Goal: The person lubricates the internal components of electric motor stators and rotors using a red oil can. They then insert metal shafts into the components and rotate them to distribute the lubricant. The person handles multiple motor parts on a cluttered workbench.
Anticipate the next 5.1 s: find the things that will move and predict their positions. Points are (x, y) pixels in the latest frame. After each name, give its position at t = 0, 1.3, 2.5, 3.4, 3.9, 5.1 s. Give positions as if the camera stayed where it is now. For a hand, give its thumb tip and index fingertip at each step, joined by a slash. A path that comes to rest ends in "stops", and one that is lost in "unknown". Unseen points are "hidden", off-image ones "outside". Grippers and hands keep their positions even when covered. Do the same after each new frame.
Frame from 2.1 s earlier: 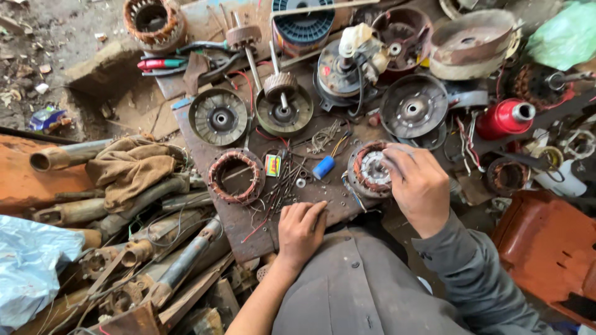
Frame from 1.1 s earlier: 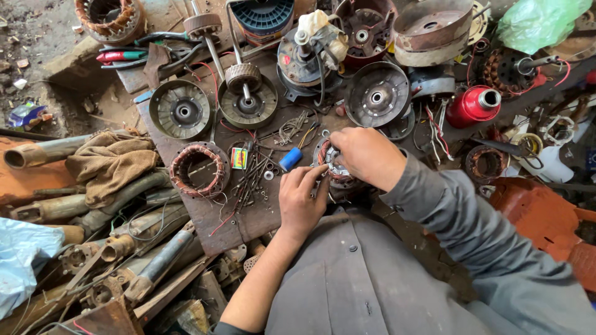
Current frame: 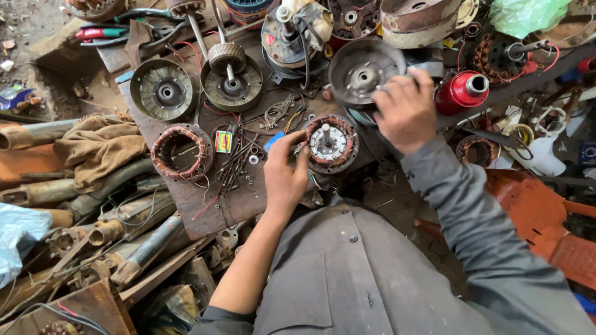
grey metal motor end cover: (366, 73) (331, 135) (342, 135) (345, 130) (346, 128) (349, 127)
red oil can: (461, 93) (469, 91) (382, 106) (385, 99) (381, 95) (374, 87)
left hand: (306, 150)/(302, 133) (297, 165)/(310, 140) (312, 162)/(322, 142) (327, 159)/(325, 134) (326, 157)/(326, 132) (326, 151)/(326, 129)
right hand: (376, 103)/(375, 95) (441, 99)/(494, 74) (373, 118)/(399, 78) (376, 110)/(385, 80) stops

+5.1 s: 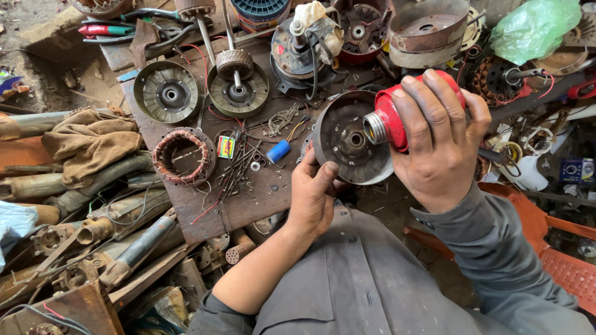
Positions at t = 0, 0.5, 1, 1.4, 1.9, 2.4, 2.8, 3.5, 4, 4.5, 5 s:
grey metal motor end cover: (355, 139) (358, 137) (346, 134) (321, 127) (327, 106) (340, 117) (338, 122) (334, 107) (329, 134) (329, 136) (338, 131)
red oil can: (405, 114) (409, 111) (466, 114) (478, 124) (465, 109) stops
left hand: (333, 163)/(334, 139) (335, 161)/(337, 141) (324, 165)/(323, 136) (282, 164)/(291, 126) (281, 164)/(294, 119) (311, 169)/(308, 120) (310, 174)/(311, 124) (316, 141)/(326, 129) (313, 177)/(324, 150) (315, 177)/(324, 148) (333, 173)/(319, 109)
right hand: (387, 125)/(401, 95) (388, 123)/(407, 90) (426, 138)/(499, 92) (449, 130)/(496, 114) (473, 139)/(523, 111) (357, 186)/(344, 137) (359, 180)/(351, 131) (383, 151)/(409, 106) (332, 183)/(352, 113) (333, 182)/(351, 116) (331, 173)/(355, 110)

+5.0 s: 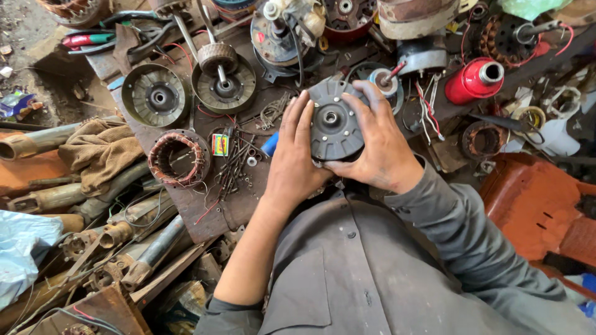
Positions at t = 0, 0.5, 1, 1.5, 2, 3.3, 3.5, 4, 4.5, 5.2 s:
grey metal motor end cover: (332, 119) (329, 121) (330, 138) (331, 153) (335, 168) (334, 135) (336, 135) stops
motor stator with rotor and shaft: hidden hidden hidden (324, 133) (330, 145) (322, 121) (323, 121) (325, 120) stops
left hand: (332, 162)/(309, 97) (324, 161)/(314, 108) (337, 189)/(321, 124) (325, 149)/(304, 123) (331, 189)/(304, 134) (339, 152)/(303, 113) (341, 154)/(303, 112) (341, 153)/(305, 113) (341, 151)/(306, 109) (343, 149)/(307, 109)
right hand: (330, 163)/(348, 95) (327, 166)/(345, 96) (327, 175)/(346, 118) (345, 188)/(355, 142) (350, 192)/(352, 135) (354, 155)/(350, 173) (354, 159)/(351, 174) (351, 167)/(352, 158) (355, 174)/(365, 156) (349, 164)/(352, 153)

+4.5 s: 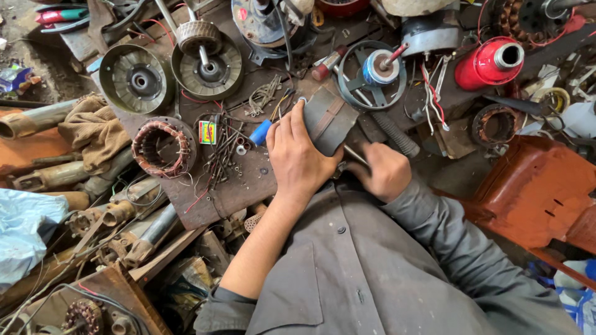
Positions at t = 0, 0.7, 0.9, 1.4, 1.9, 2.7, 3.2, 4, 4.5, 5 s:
right hand: (352, 166)/(365, 147) (349, 155)/(352, 144) (352, 156)/(351, 147) (358, 155)/(352, 140) (366, 139)/(367, 139) (358, 146)/(357, 143) (362, 140)/(358, 154) (362, 151)/(357, 136) (372, 137)/(371, 132) (365, 138)/(362, 153)

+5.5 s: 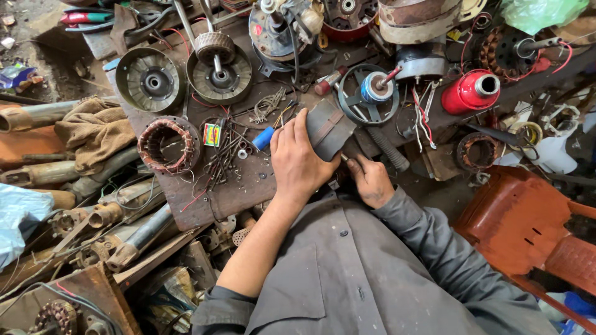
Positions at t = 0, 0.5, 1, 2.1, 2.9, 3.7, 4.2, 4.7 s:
motor stator with rotor and shaft: (320, 118) (317, 119) (317, 117) (320, 118) (319, 123) (309, 127) stops
left hand: (336, 149)/(302, 107) (336, 148)/(300, 107) (334, 148)/(298, 106) (336, 149)/(301, 107) (350, 168)/(294, 112) (205, 192)/(193, 184) (205, 198)/(196, 190) (208, 195)/(202, 186)
right hand: (350, 162)/(353, 166) (351, 166)/(345, 148) (350, 153)/(347, 163) (351, 157)/(349, 166) (364, 156)/(359, 160) (340, 169)/(336, 157) (222, 187)/(218, 175) (221, 179)/(213, 167)

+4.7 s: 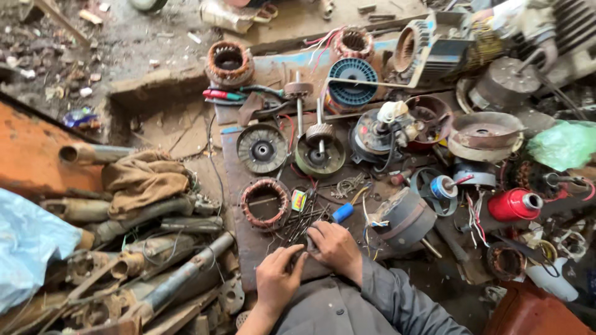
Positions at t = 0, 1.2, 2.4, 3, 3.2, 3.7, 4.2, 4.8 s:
long thin bolt: hidden (428, 225) (418, 234) (413, 244) (408, 245) (413, 246) (401, 246) (393, 239)
left hand: (304, 255)/(301, 246) (415, 224)/(413, 213) (427, 229)/(431, 211) (413, 238)/(417, 233) (403, 238)/(400, 233) (411, 237)/(403, 232) (391, 231)/(390, 225) (388, 231)/(389, 223)
right hand: (309, 242)/(308, 229) (458, 239)/(455, 230) (432, 249)/(422, 238) (430, 260)/(419, 263) (428, 261)/(418, 259) (436, 262)/(428, 256) (457, 219)/(456, 215) (460, 220)/(452, 212)

